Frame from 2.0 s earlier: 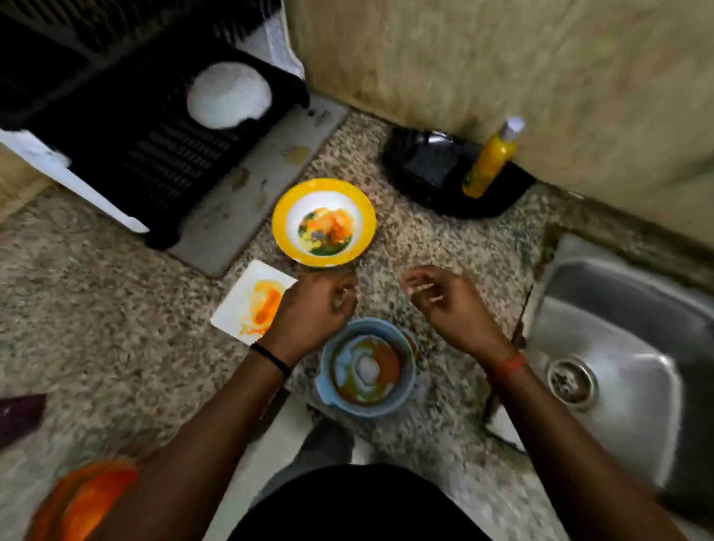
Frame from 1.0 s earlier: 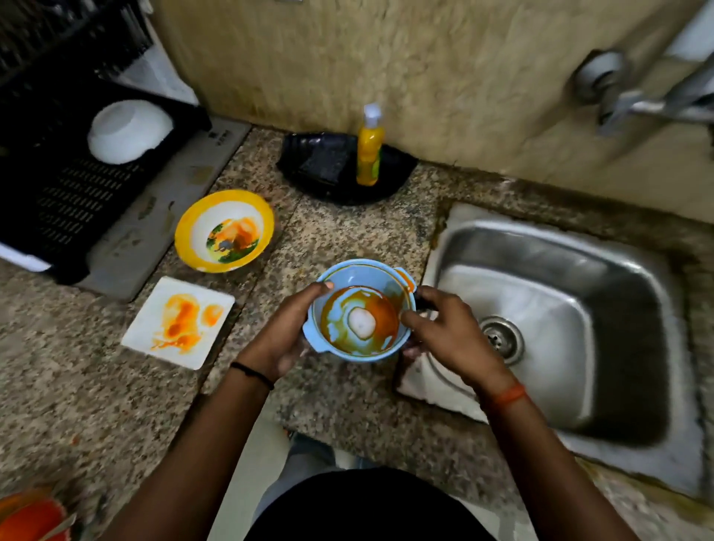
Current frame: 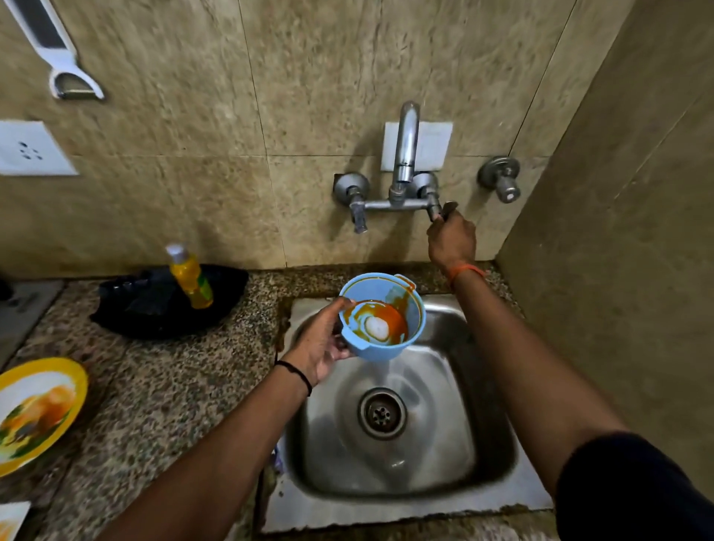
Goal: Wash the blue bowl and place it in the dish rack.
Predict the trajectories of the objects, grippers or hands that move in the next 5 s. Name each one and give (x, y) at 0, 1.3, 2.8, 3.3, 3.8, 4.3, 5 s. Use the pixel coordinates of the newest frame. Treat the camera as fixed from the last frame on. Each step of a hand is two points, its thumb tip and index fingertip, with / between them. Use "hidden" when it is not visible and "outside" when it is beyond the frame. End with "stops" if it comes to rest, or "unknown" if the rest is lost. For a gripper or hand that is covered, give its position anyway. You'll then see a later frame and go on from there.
blue plastic bowl: (382, 317) (377, 301) (378, 310) (372, 302) (368, 308) (353, 318) (371, 305)
left hand: (355, 305)/(362, 308) (354, 299)/(359, 295) (361, 286)/(369, 295) (352, 282)/(356, 291) (349, 288)/(352, 296) (335, 294)/(341, 303) (347, 285)/(368, 292)
right hand: (436, 216)/(438, 221) (366, 340)/(357, 321) (377, 296)/(364, 303) (382, 286)/(379, 281) (396, 290)/(386, 277) (386, 306)/(382, 299) (395, 293)/(393, 283)

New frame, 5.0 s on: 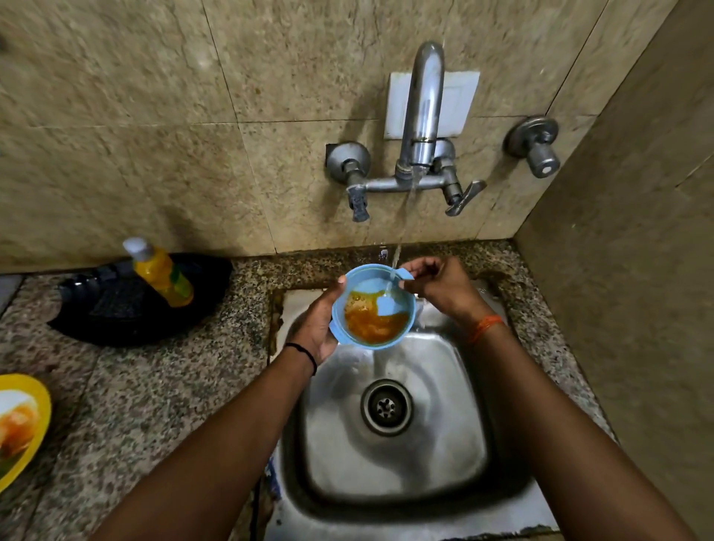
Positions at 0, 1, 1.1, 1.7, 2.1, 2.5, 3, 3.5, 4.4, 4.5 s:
blue plastic bowl: (375, 307) (375, 307) (376, 303) (401, 320) (389, 323) (384, 306) (396, 296) (401, 315) (383, 308) (378, 301)
left hand: (346, 281)/(370, 287) (344, 286)/(338, 296) (340, 288)/(335, 300) (368, 325)/(370, 324) (403, 331)/(370, 293) (364, 275)/(377, 306) (416, 323)/(393, 261) (430, 309)/(422, 273) (392, 281)/(379, 279) (377, 269)/(377, 293)
right hand: (402, 289)/(401, 278) (401, 312)/(404, 307) (408, 299)/(410, 293) (426, 288)/(435, 292) (423, 331)/(412, 333) (407, 275)/(399, 284) (415, 278)/(400, 286) (429, 287)/(406, 290) (399, 282)/(388, 282) (392, 292)/(383, 289)

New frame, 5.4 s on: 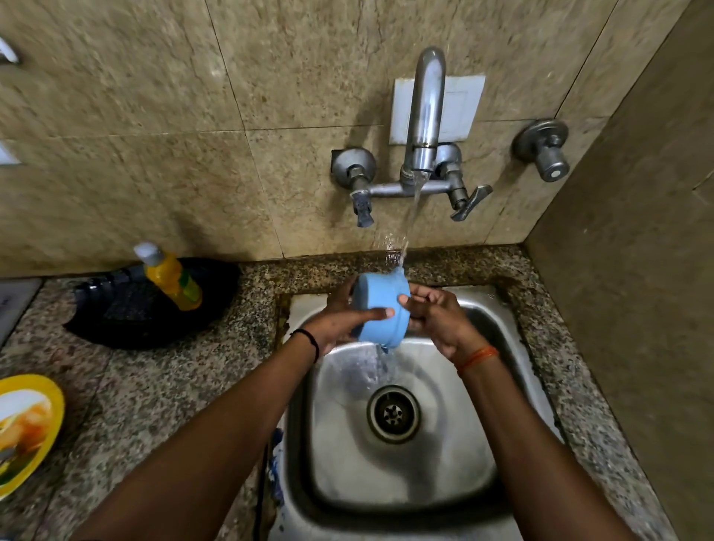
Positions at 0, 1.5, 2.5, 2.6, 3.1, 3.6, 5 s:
blue plastic bowl: (382, 309) (406, 293) (411, 333) (405, 339) (385, 321) (373, 330) (400, 320)
left hand: (392, 308)/(368, 281) (378, 297)/(380, 300) (375, 337)/(384, 336) (371, 341)/(380, 340) (354, 328)/(358, 323) (344, 306)/(352, 314) (368, 320)/(380, 314)
right hand: (398, 300)/(392, 288) (459, 200)/(449, 212) (378, 340)/(380, 351) (388, 346)/(388, 357) (367, 379)/(373, 351) (385, 371)/(377, 360) (422, 320)/(421, 297)

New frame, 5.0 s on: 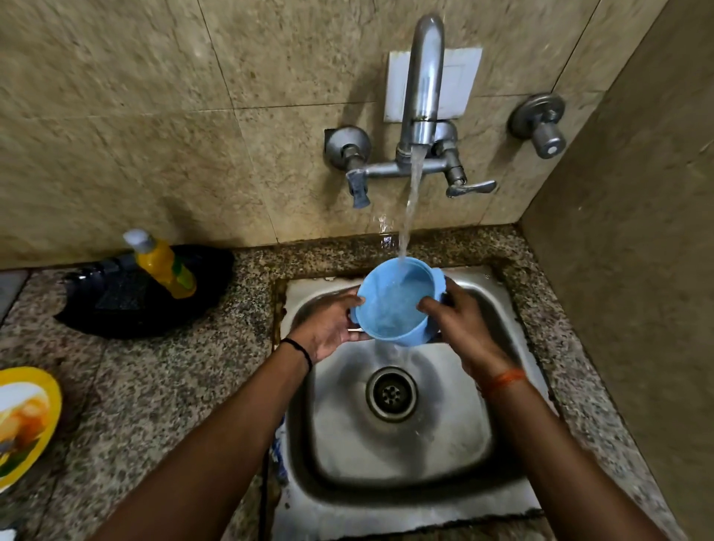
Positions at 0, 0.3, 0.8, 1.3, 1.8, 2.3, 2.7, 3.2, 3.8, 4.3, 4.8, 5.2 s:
blue plastic bowl: (398, 301) (405, 299) (391, 311) (393, 310) (386, 317) (377, 310) (390, 300) (413, 296) (399, 312) (425, 300) (416, 281) (402, 267)
left hand: (367, 303)/(378, 296) (383, 328)/(385, 306) (355, 306)/(361, 303) (377, 306)/(378, 270) (383, 307)/(378, 311) (370, 298)/(373, 299) (385, 295)/(390, 289) (398, 299)/(403, 286) (387, 326)/(403, 318) (418, 280)/(421, 273) (421, 268)/(418, 264) (381, 247)/(387, 242)
right hand: (420, 301)/(419, 278) (416, 304)/(426, 263) (412, 322)/(418, 289) (401, 344)/(389, 331) (407, 287)/(409, 318) (379, 266)/(368, 265) (402, 254)/(397, 244) (484, 178)/(458, 197) (368, 253)/(353, 252) (452, 184)/(444, 186) (455, 189)/(468, 181) (397, 275)/(425, 231)

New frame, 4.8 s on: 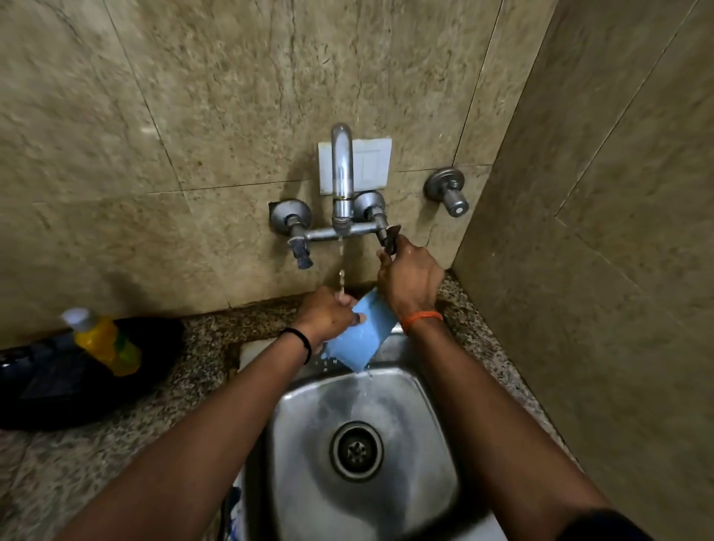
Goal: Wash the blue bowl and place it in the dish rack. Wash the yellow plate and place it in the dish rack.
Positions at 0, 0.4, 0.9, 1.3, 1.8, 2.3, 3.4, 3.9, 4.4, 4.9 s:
blue plastic bowl: (361, 330) (346, 318) (359, 338) (250, 396) outside outside outside outside outside hidden
yellow-rimmed plate: outside outside outside outside outside outside outside outside (95, 445) (316, 374)
left hand: (364, 318)/(361, 314) (325, 302)/(331, 297) (316, 359)/(307, 344) (190, 406)/(194, 398) outside unknown
right hand: (384, 247)/(395, 239) (341, 326)/(365, 284) (343, 371)/(380, 294) (235, 429)/(268, 334) outside outside outside outside (128, 449)/(130, 434) (359, 284)/(385, 280)

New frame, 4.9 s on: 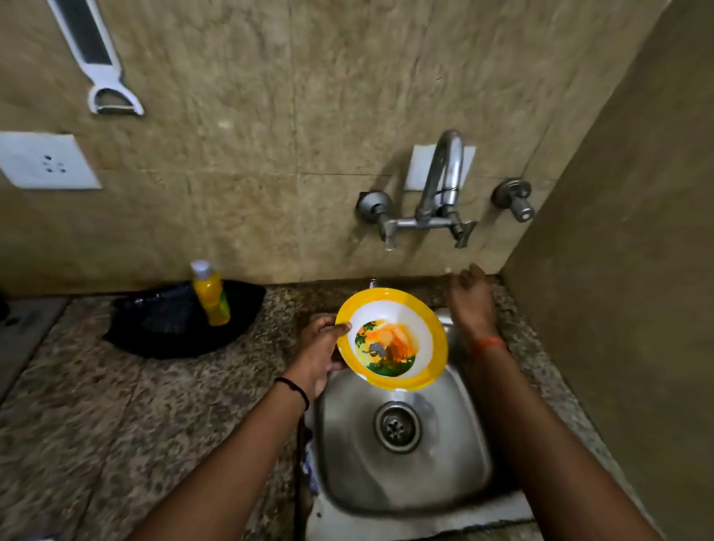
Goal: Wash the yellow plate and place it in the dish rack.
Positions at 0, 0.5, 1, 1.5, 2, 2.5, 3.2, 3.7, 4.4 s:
yellow-rimmed plate: (392, 339) (408, 315) (418, 311) (423, 314) (415, 312) (420, 313) (427, 323) (410, 324) (418, 327)
left hand: (351, 326)/(350, 323) (375, 301)/(371, 301) (381, 298)/(384, 290) (386, 301)/(386, 293) (383, 309)/(380, 300) (387, 313)/(383, 302) (390, 317)/(391, 307) (375, 320)/(375, 310) (381, 317)/(381, 304)
right hand: (441, 265)/(458, 267) (463, 229)/(473, 227) (461, 234)/(457, 240) (459, 233)/(459, 243) (410, 332)/(405, 308) (422, 358)/(422, 331) (404, 360)/(395, 340) (410, 346)/(395, 347) (426, 334)/(429, 337)

